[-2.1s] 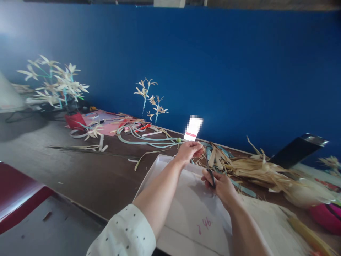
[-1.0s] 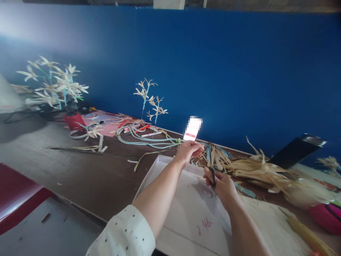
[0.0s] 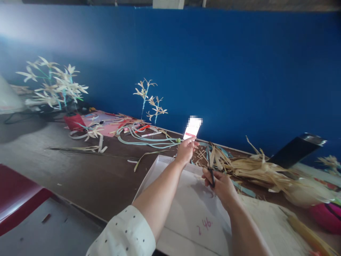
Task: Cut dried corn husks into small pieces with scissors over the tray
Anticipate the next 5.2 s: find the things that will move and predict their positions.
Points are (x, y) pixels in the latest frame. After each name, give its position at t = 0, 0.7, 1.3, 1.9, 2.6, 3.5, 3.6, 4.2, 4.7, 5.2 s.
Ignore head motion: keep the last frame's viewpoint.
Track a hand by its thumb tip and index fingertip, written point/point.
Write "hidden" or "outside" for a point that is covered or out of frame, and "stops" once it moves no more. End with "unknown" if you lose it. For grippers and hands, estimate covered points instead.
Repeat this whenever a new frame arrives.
black-handled scissors: (210, 171) (208, 172) (208, 172) (208, 172) (208, 172) (208, 172) (208, 172) (208, 172) (210, 171) (221, 165)
small dried corn husk strip: (195, 142) (199, 143) (200, 143) stops
left hand: (196, 142)/(197, 137) (200, 140)/(197, 142) (201, 141)/(199, 144) (201, 141)/(199, 144) (200, 141)/(199, 144) (201, 142)/(199, 144) (201, 142)/(199, 144) (201, 141)/(199, 144) (201, 141)/(199, 144) (203, 144)/(202, 147)
right hand: (204, 171)/(202, 178) (201, 170)/(200, 180) (201, 171)/(201, 181) (201, 171)/(201, 181) (201, 173)/(202, 181) (201, 172)/(201, 181) (200, 172)/(201, 181) (201, 171)/(201, 181) (202, 170)/(203, 181) (211, 167)/(210, 170)

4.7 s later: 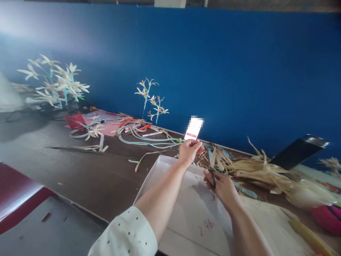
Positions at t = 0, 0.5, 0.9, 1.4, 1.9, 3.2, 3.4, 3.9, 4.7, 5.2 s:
black-handled scissors: (212, 171) (223, 166) (231, 168) (231, 166) (226, 166) (236, 170) (241, 170) stops
small dried corn husk strip: (202, 144) (203, 146) (214, 162) (215, 165) (211, 161) (218, 163) (218, 165) (208, 173) (211, 179) (214, 183)
left hand: (203, 142)/(201, 145) (205, 145)/(204, 147) (215, 159)/(214, 159) (219, 161)/(215, 162) (215, 156)/(211, 161) (215, 158)/(211, 162) (216, 158)/(212, 163) (208, 174)/(204, 175) (210, 182)/(210, 181) (221, 187)/(209, 181)
right hand: (204, 171)/(205, 182) (213, 168)/(211, 171) (217, 167)/(217, 163) (217, 164)/(217, 165) (214, 166)/(214, 165) (226, 167)/(222, 169) (230, 165)/(225, 170) stops

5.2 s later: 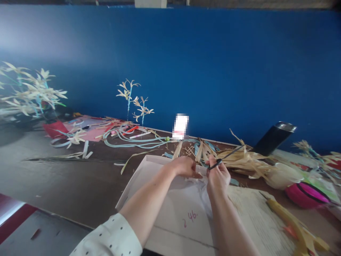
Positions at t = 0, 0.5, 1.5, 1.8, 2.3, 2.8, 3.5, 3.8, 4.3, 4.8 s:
black-handled scissors: (221, 161) (221, 161) (214, 160) (211, 159) (206, 158) (205, 158) (205, 159) (205, 159) (203, 158) hidden
small dried corn husk strip: (198, 176) (196, 162) (194, 156) (191, 155) (190, 160) stops
left hand: (203, 179)/(193, 175) (196, 163)/(195, 164) (195, 154)/(193, 158) (191, 154)/(189, 159) (190, 163)/(189, 163) (191, 163)/(188, 164) (193, 167)/(189, 166) (191, 164)/(188, 165) stops
right hand: (211, 157)/(208, 162) (210, 156)/(211, 159) (202, 158)/(204, 157) (199, 158)/(200, 157) (193, 161)/(195, 158) stops

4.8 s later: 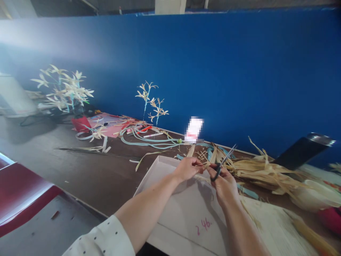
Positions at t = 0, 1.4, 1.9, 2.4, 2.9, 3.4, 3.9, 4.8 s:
black-handled scissors: hidden (204, 171) (203, 171) (221, 167) (224, 166) (227, 167) (228, 167) (225, 166)
small dried corn husk strip: (205, 166) (194, 150) (193, 149) (191, 148) (201, 159) (210, 166) (210, 165) (207, 168)
left hand: (205, 169)/(203, 169) (195, 152)/(192, 154) (193, 150)/(191, 152) (192, 149)/(191, 152) (200, 157)/(203, 157) (205, 168)/(211, 166) (203, 166)/(209, 164) (209, 170)/(206, 171)

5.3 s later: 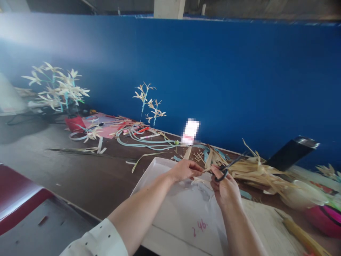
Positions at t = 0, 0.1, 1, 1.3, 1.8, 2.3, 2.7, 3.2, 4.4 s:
black-handled scissors: (227, 168) (228, 167) (218, 167) (200, 172) (197, 174) (199, 172) (199, 171) (217, 167) (217, 166)
small dried corn husk strip: (207, 170) (207, 170) (201, 166) (190, 154) (190, 150) (191, 151) (191, 150) (199, 164) (201, 168)
left hand: (204, 174)/(204, 172) (204, 175)/(205, 173) (199, 165)/(198, 164) (191, 152)/(189, 153) (189, 149)/(187, 151) (190, 149)/(188, 152) (191, 150)/(189, 152) (198, 160)/(197, 161) (203, 166)/(198, 168)
right hand: (212, 167)/(214, 166) (212, 167)/(214, 166) (205, 168)/(203, 169) (196, 172)/(192, 179) (193, 175)/(189, 183) (193, 173)/(191, 183) (194, 172)/(193, 184) (202, 170)/(205, 165) (202, 171)/(205, 168)

